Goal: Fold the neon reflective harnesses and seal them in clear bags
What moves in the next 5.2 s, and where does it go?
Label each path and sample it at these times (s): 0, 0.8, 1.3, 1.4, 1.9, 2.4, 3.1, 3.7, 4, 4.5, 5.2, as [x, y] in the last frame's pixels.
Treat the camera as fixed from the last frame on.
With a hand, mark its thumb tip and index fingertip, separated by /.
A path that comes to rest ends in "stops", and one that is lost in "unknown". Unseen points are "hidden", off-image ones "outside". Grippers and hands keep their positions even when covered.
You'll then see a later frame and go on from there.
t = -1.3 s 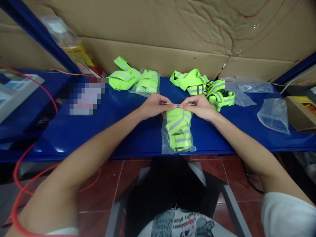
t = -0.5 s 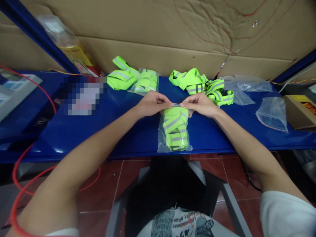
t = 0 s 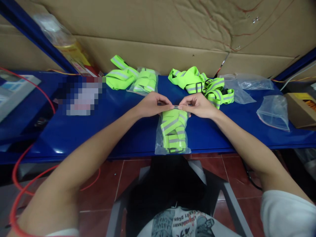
neon harness in clear zip bag: [174, 130] [179, 118] [187, 115] [187, 115] [189, 115] [195, 121] [194, 120] [195, 118] [196, 120] [198, 124] [196, 122]
left hand: [176, 109]/[173, 108] [172, 100]/[169, 99] [176, 106]/[172, 106] [177, 107]/[173, 107] [179, 109]/[175, 111] [183, 114]/[178, 116] [186, 107]/[176, 114] [185, 110]/[175, 114] [184, 110]/[173, 116] [186, 112]/[174, 117] [183, 102]/[171, 113]
right hand: [176, 110]/[179, 110] [179, 104]/[176, 105] [181, 108]/[174, 102] [182, 108]/[175, 99] [181, 100]/[179, 95] [179, 105]/[182, 107] [179, 106]/[181, 106] [180, 102]/[182, 103] [181, 105]/[182, 104] [182, 110]/[186, 108] [182, 107]/[184, 103]

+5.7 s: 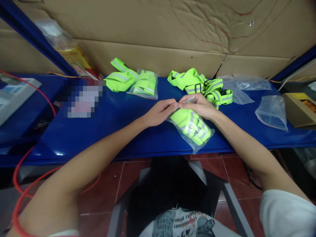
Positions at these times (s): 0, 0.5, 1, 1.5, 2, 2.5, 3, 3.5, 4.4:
neon harness in clear zip bag: [191, 124] [179, 101] [163, 82] [156, 84] [160, 80] [160, 75] stops
neon reflective harness with black buckle: [188, 80] [188, 80] [188, 80] [188, 80] [188, 81] [203, 92] [184, 93] [171, 110] [183, 101]
left hand: [181, 104]/[170, 113] [167, 88]/[166, 93] [157, 85]/[157, 72] [150, 78]/[151, 69] [162, 91]/[161, 84] [182, 117]/[176, 82] [170, 89]/[166, 86] [161, 79]/[175, 95] [186, 117]/[182, 86]
right hand: [177, 104]/[178, 105] [182, 96]/[183, 98] [176, 113]/[173, 84] [171, 116]/[165, 102] [196, 93]/[191, 78] [232, 54]/[211, 64] [188, 86]/[189, 77] [174, 119]/[169, 96] [182, 92]/[178, 83]

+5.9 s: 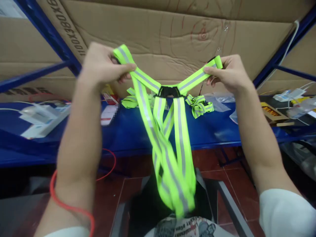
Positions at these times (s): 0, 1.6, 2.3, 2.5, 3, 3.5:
neon reflective harness with black buckle: [171, 125] [170, 122] [182, 132] [181, 134] [180, 134] [175, 129]
left hand: [133, 62]/[124, 69] [201, 150]/[187, 148] [175, 124]/[174, 127] [167, 109]/[166, 110] [172, 117]/[176, 107] [169, 105]/[167, 96]
right hand: [201, 66]/[208, 71] [148, 111]/[142, 107] [178, 108]/[180, 102] [179, 110]/[179, 103] [177, 109]/[181, 100] [172, 111]/[170, 103]

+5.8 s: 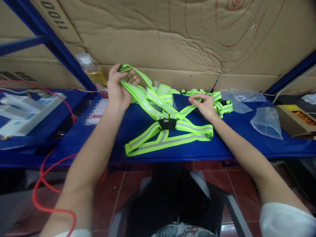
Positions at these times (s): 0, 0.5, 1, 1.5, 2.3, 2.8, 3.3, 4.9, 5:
neon reflective harness with black buckle: [167, 120] [168, 122] [167, 116] [162, 109] [165, 117] [167, 121] [167, 120] [167, 83] [164, 91]
right hand: [189, 99]/[192, 100] [191, 97]/[191, 91] [202, 85]/[200, 97] [191, 93]/[190, 97] [178, 105]/[181, 106] [179, 105]/[178, 109] [183, 105]/[185, 101] [292, 10]/outside [275, 19]/outside

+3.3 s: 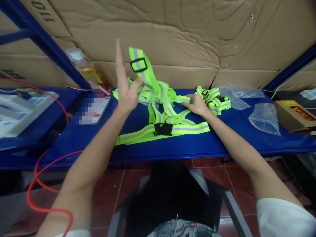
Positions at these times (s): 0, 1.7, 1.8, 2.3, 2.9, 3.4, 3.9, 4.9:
neon reflective harness with black buckle: [164, 118] [162, 79] [160, 88] [161, 101] [165, 108] [165, 113] [170, 116] [177, 64]
left hand: [146, 80]/[125, 45] outside outside unknown
right hand: [180, 102]/[183, 99] outside [275, 7]/outside outside [195, 38]/[193, 48] [181, 110]/[185, 107] [202, 124]/[204, 120] unknown

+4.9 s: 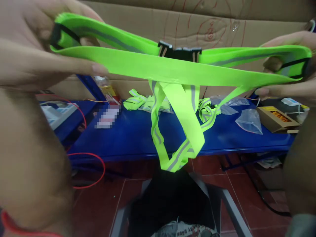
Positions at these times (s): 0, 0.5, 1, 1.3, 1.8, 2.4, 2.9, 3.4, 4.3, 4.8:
neon reflective harness with black buckle: [173, 82] [176, 53] [178, 118] [178, 123] [177, 126] [175, 138] [180, 131] stops

